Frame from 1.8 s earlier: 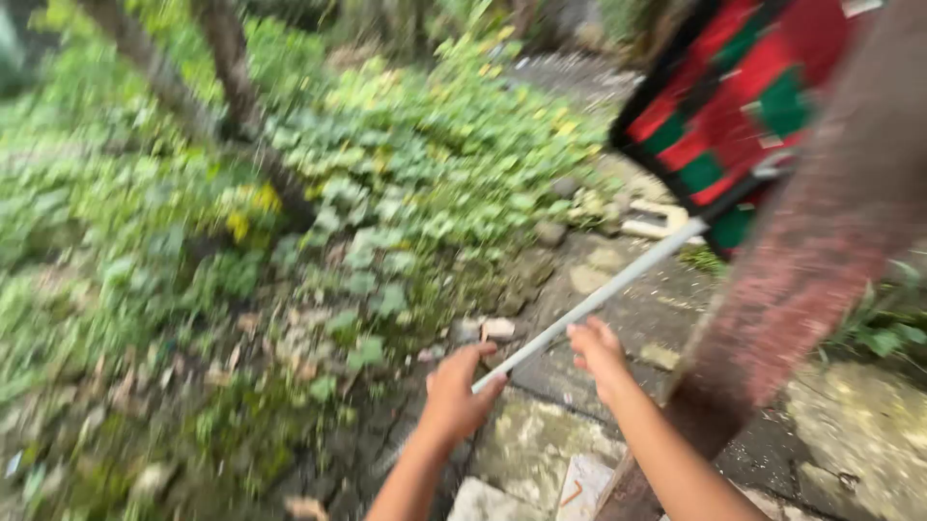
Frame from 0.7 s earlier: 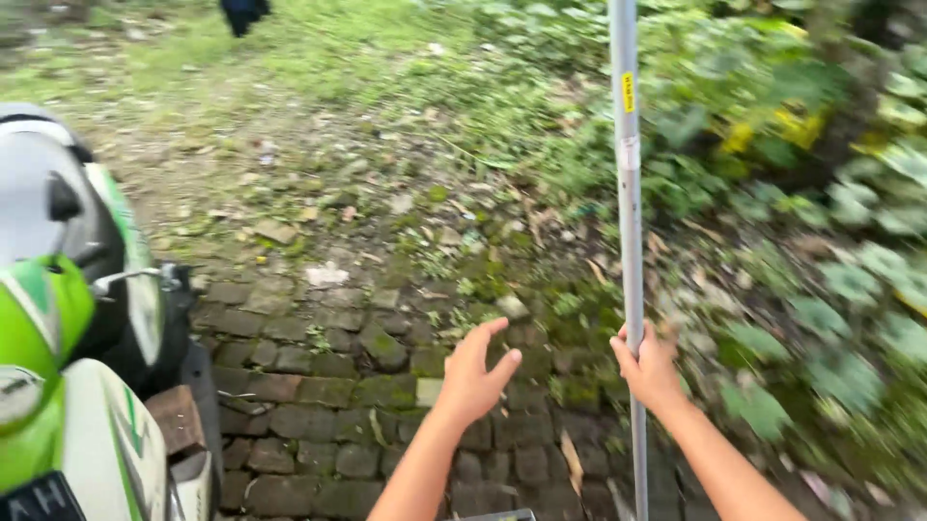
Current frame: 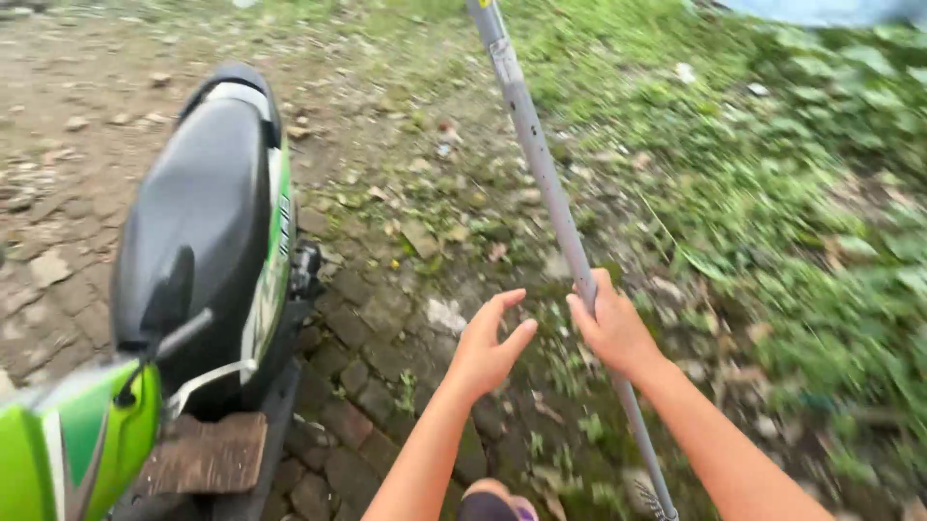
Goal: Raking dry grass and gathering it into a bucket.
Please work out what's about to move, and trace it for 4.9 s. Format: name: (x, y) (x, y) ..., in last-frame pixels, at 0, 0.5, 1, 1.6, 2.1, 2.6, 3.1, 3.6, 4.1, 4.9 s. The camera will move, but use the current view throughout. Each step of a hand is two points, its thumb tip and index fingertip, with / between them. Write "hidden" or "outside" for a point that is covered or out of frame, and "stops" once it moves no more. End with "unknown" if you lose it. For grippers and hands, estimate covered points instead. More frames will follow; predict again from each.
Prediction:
grey long-handled rake: (577, 260) (460, 101) (405, 21) outside outside outside outside outside outside outside
left hand: (532, 326)/(519, 293) (475, 93)/(478, 96) outside/(414, 4) outside outside outside outside outside outside outside
right hand: (571, 299)/(586, 285) (484, 151)/(490, 132) (440, 87)/(446, 90) (357, 11)/(365, 15) outside outside outside outside outside outside

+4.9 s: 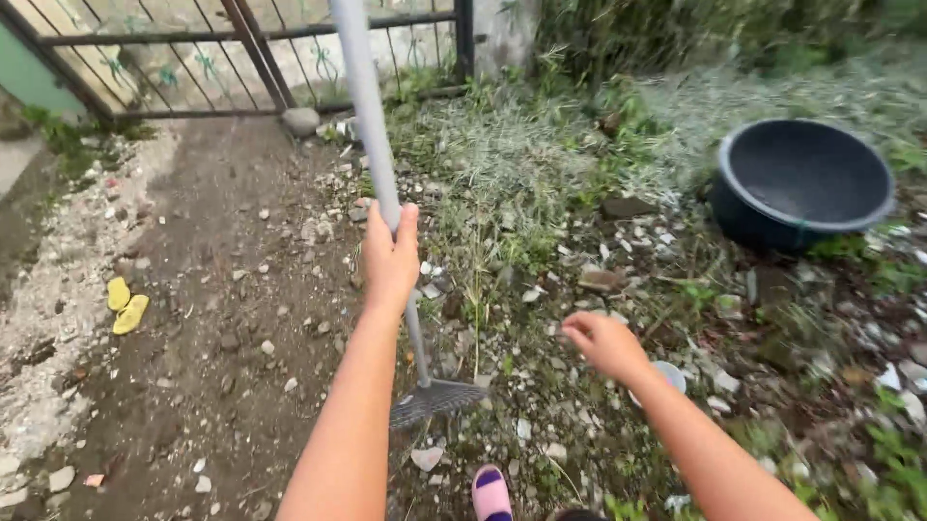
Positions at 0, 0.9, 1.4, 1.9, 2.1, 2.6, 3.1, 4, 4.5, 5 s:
grey long-handled rake: (392, 232) (454, 215) (455, 253) (454, 253) (455, 249) (443, 150) outside outside outside outside
bunch of long dry grass stalks: (477, 297) (477, 297) (477, 297) (491, 313) (491, 301) (541, 131) (672, 50) outside outside outside
left hand: (412, 206)/(391, 202) (441, 235)/(432, 240) (447, 266)/(439, 270) (444, 272)/(437, 278) (442, 273)/(434, 280) (424, 208)/(416, 212) (558, 42)/outside outside outside outside
right hand: (566, 332)/(567, 326) (500, 295)/(501, 300) (471, 291)/(483, 298) (483, 324)/(502, 327) (482, 303)/(483, 308) (544, 163)/(552, 172) (676, 40)/(684, 63) outside outside outside

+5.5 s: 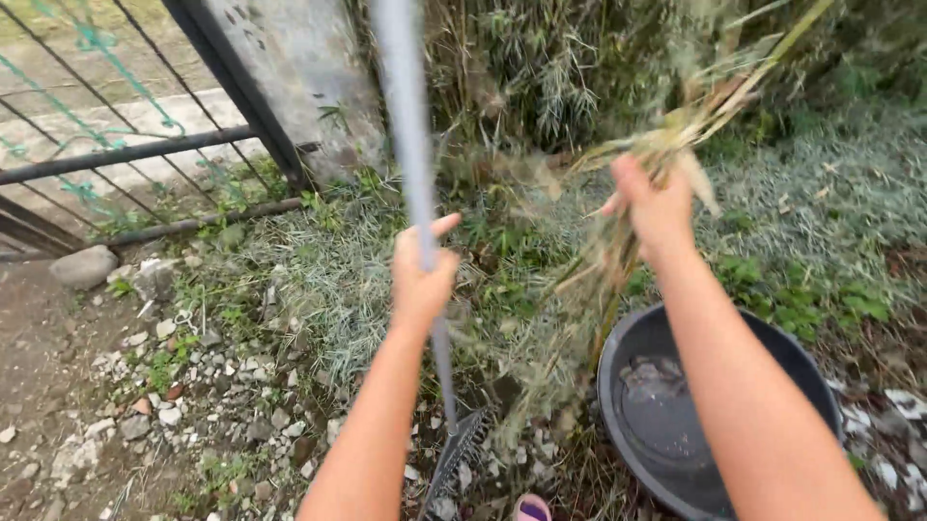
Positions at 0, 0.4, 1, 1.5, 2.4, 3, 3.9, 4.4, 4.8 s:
grey long-handled rake: (424, 239) (482, 205) (581, 213) (594, 227) (476, 235) (488, 228) (630, 207) (621, 221) (534, 194)
bunch of long dry grass stalks: (630, 210) (767, 138) (766, 190) (713, 227) (528, 257) (700, 234) (758, 222) (706, 292) (777, 301)
left hand: (449, 257)/(448, 219) (506, 271)/(500, 226) (571, 285)/(555, 283) (584, 289)/(568, 286) (516, 260)/(508, 242) (546, 272)/(536, 232) (642, 279)/(622, 261) (624, 293)/(636, 261) (563, 278)/(571, 205)
right hand: (621, 161)/(628, 162) outside/(912, 30) outside/(904, 105) (582, 291)/(622, 268) (525, 233)/(516, 245) (769, 163)/(771, 183) (868, 235)/outside (692, 318)/(703, 286) (768, 322)/(780, 288)

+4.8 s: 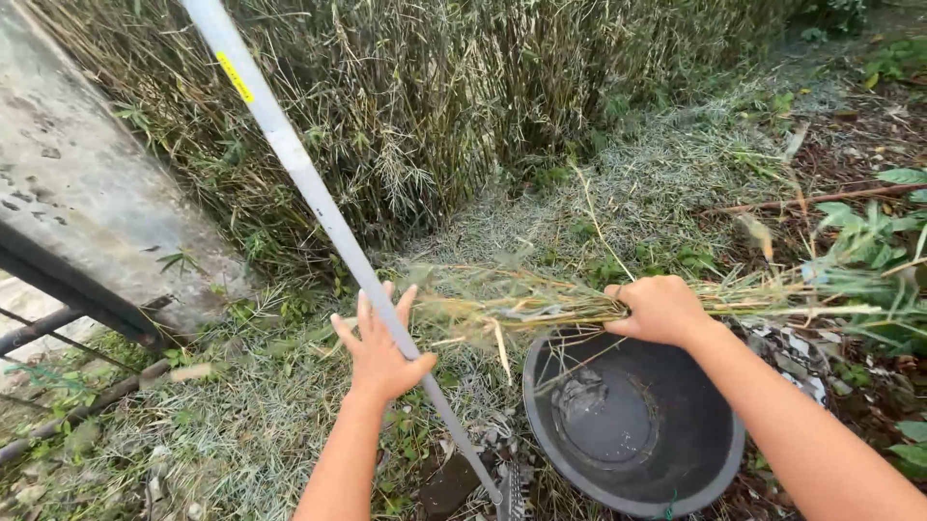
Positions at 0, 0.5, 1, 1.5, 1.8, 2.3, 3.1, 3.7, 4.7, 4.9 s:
grey long-handled rake: (374, 292) (427, 269) (490, 271) (454, 310) (448, 315) (486, 305) (594, 235) (552, 250) (619, 294) (616, 307)
bunch of long dry grass stalks: (608, 304) (561, 228) (534, 248) (784, 201) (822, 264) (828, 372) outside (857, 275) (628, 275) (625, 269)
left hand: (432, 357)/(410, 291) (466, 325)/(460, 312) (524, 346)/(506, 308) (487, 345)/(467, 301) (484, 329)/(481, 305) (511, 311)/(523, 301) (614, 282)/(599, 302) (570, 297)/(544, 295) (617, 340)/(618, 308) (617, 348)/(618, 339)
right hand: (609, 324)/(606, 292) (567, 275)/(574, 267) (508, 262)/(510, 256) (766, 177)/(788, 173) (800, 247)/(808, 255) (850, 394)/(854, 401) (904, 197)/(896, 203) (820, 278)/(808, 305) (616, 354)/(611, 336) (628, 357)/(630, 347)

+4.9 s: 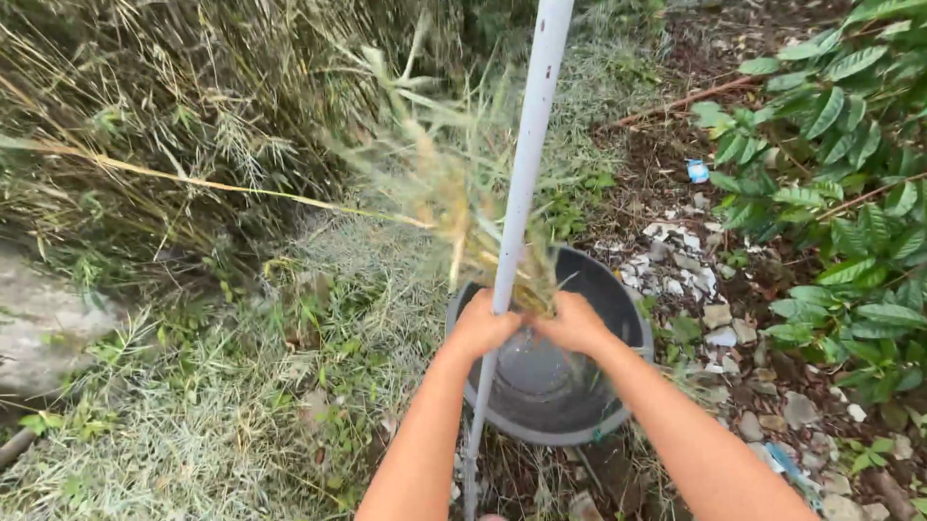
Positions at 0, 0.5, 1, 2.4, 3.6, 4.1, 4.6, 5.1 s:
grey long-handled rake: (505, 275) (415, 270) (402, 282) hidden outside outside outside outside
bunch of long dry grass stalks: (485, 253) (637, 269) (528, 314) stops
left hand: (513, 321)/(514, 309) (446, 290)/(453, 268) (432, 289)/(442, 273) unknown
right hand: (525, 328)/(528, 315) (601, 286)/(599, 294) (551, 364)/(561, 355) outside outside outside outside outside

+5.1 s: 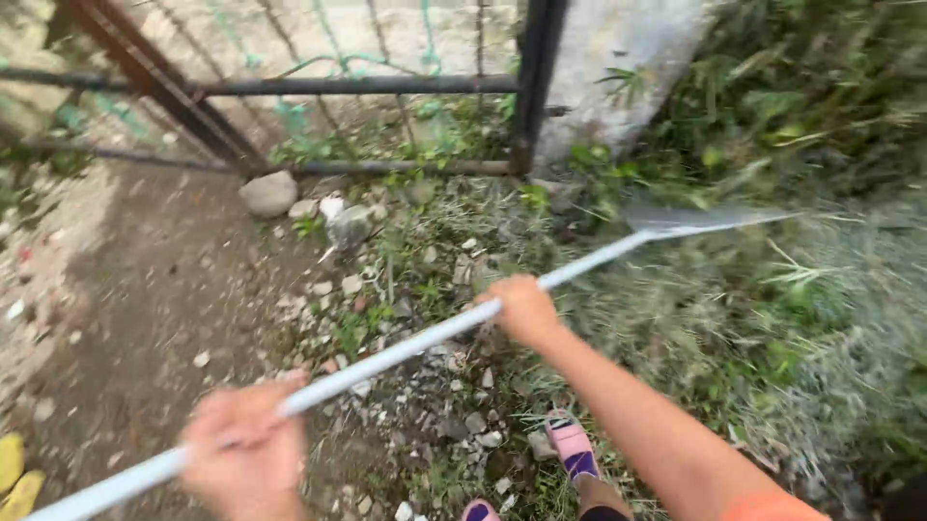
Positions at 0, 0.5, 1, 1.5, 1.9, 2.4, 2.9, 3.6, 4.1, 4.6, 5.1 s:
grey long-handled rake: (442, 331) (517, 409) (503, 461) outside outside outside outside outside outside outside outside
left hand: (208, 410)/(229, 440) (220, 365)/(223, 407) outside outside outside unknown
right hand: (487, 313)/(484, 308) (552, 413)/(562, 406) (545, 418)/(555, 406) outside outside outside unknown

